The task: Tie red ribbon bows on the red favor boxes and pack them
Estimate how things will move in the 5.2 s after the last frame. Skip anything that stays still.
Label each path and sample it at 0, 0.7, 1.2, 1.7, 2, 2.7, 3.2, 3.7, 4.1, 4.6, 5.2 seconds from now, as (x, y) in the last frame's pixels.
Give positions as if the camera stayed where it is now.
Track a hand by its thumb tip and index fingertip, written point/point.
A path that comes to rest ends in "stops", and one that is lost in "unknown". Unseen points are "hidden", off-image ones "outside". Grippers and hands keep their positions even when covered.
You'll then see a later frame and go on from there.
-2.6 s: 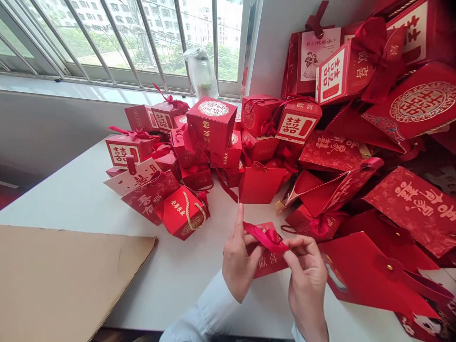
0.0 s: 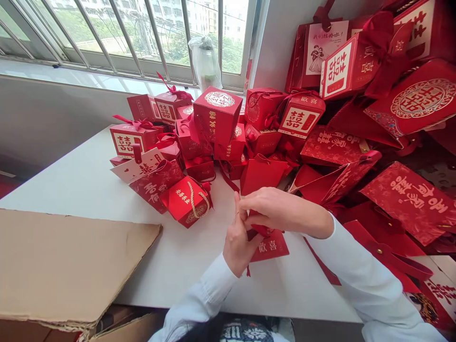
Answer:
left hand: (258, 232)/(239, 195) (260, 231)/(253, 204) (255, 232)/(256, 237) (255, 230)/(256, 238) (254, 230)/(257, 237) (260, 229)/(264, 237) (259, 231)/(265, 227) (261, 231)/(266, 218) (258, 232)/(260, 211) (256, 227)/(256, 211) (231, 237)/(242, 255)
right hand: (251, 217)/(253, 226) (249, 217)/(270, 218) (267, 202)/(264, 206) (273, 234)/(268, 232) (271, 230)/(269, 235) (272, 234)/(267, 226) (268, 233)/(269, 221) (265, 231)/(271, 212) (273, 229)/(275, 215) (289, 220)/(288, 220) (303, 228)/(315, 218)

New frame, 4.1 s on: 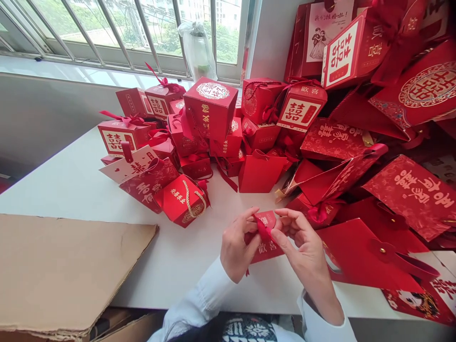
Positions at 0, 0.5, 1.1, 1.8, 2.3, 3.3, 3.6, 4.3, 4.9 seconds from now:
left hand: (256, 232)/(258, 210) (254, 227)/(253, 210) (227, 240)/(239, 257) (250, 240)/(243, 250) (245, 231)/(233, 248) (255, 254)/(248, 263) (260, 241)/(257, 244) (253, 255)/(248, 261) (270, 228)/(274, 221)
right hand: (271, 229)/(273, 214) (288, 219)/(286, 219) (302, 226)/(314, 216) (275, 233)/(276, 235) (281, 230)/(280, 238) (278, 236)/(283, 253) (280, 234)/(285, 249) (281, 234)/(286, 248) (279, 233)/(284, 246)

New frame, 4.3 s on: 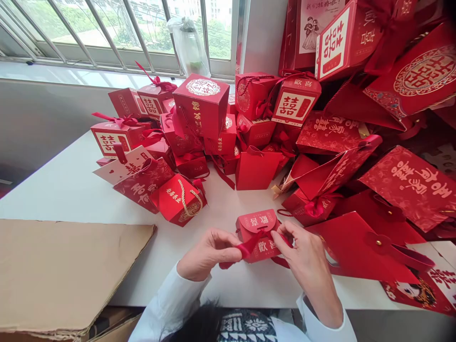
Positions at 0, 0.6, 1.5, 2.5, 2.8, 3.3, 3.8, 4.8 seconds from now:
small red favor box with red ribbon: (259, 236) (263, 237) (271, 243) (266, 239) (271, 239) (269, 241) stops
left hand: (246, 252)/(243, 257) (265, 224)/(269, 217) (270, 246)/(278, 254) (267, 238)/(269, 238) (265, 235)/(266, 238) (265, 234)/(264, 238) (264, 234)/(266, 233) (259, 230)/(268, 214)
right hand: (276, 230)/(282, 244) (275, 229)/(280, 242) (284, 222)/(287, 222) (271, 249)/(253, 249) (306, 287)/(276, 268) (281, 247)/(281, 248) (275, 236)/(275, 243) (277, 234)/(275, 238)

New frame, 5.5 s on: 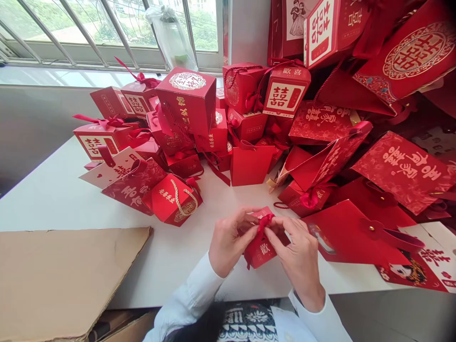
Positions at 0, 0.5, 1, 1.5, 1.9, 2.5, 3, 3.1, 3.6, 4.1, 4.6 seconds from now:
left hand: (257, 227)/(263, 213) (256, 233)/(258, 210) (253, 234)/(252, 207) (256, 235)/(258, 210) (255, 234)/(254, 206) (256, 232)/(252, 217) (262, 225)/(260, 214) (259, 221)/(255, 209) (243, 217)/(236, 207) (267, 258)/(253, 240) (251, 247)/(244, 266)
right hand: (268, 225)/(269, 228) (268, 228)/(275, 214) (265, 230)/(270, 216) (271, 229)/(266, 212) (272, 227)/(270, 226) (275, 231)/(281, 215) (272, 235)/(279, 213) (273, 236)/(280, 214) (282, 233)/(294, 213) (280, 228)/(289, 211) (279, 223)/(288, 207)

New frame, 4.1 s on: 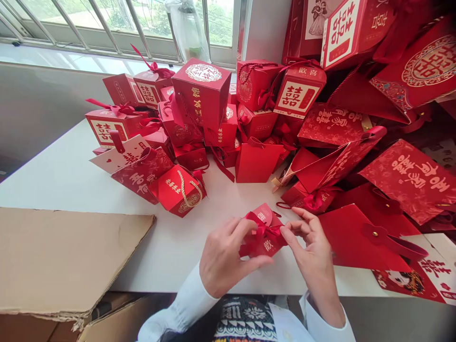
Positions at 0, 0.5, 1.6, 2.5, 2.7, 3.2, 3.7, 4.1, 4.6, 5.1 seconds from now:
left hand: (269, 253)/(256, 235) (254, 241)/(244, 260) (266, 220)/(271, 214) (256, 220)/(263, 213) (256, 220)/(265, 217) (252, 217)/(260, 216) (252, 214)/(257, 215) (252, 214)/(255, 218) stops
right hand: (283, 226)/(292, 210) (282, 221)/(291, 206) (273, 244)/(271, 239) (281, 246)/(280, 236) (282, 250)/(271, 249) (277, 254)/(265, 252) (277, 267)/(271, 252) (264, 226)/(264, 224) (267, 229)/(262, 224) (264, 235)/(260, 230)

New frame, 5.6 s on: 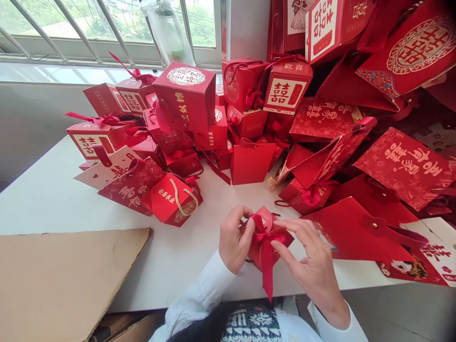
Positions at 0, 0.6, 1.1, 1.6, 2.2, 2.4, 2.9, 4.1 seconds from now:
left hand: (251, 217)/(254, 224) (248, 218)/(253, 223) (247, 218)/(251, 224) (249, 224)/(256, 214) (272, 232)/(272, 235) (267, 230)/(268, 235) (265, 230)/(267, 234) (260, 211)/(256, 221)
right hand: (271, 240)/(266, 227) (279, 232)/(285, 243) (281, 229)/(289, 227) (285, 226)/(285, 221) (285, 227)/(290, 211) (284, 225)/(290, 209) (283, 226)/(288, 210) (278, 233)/(280, 214)

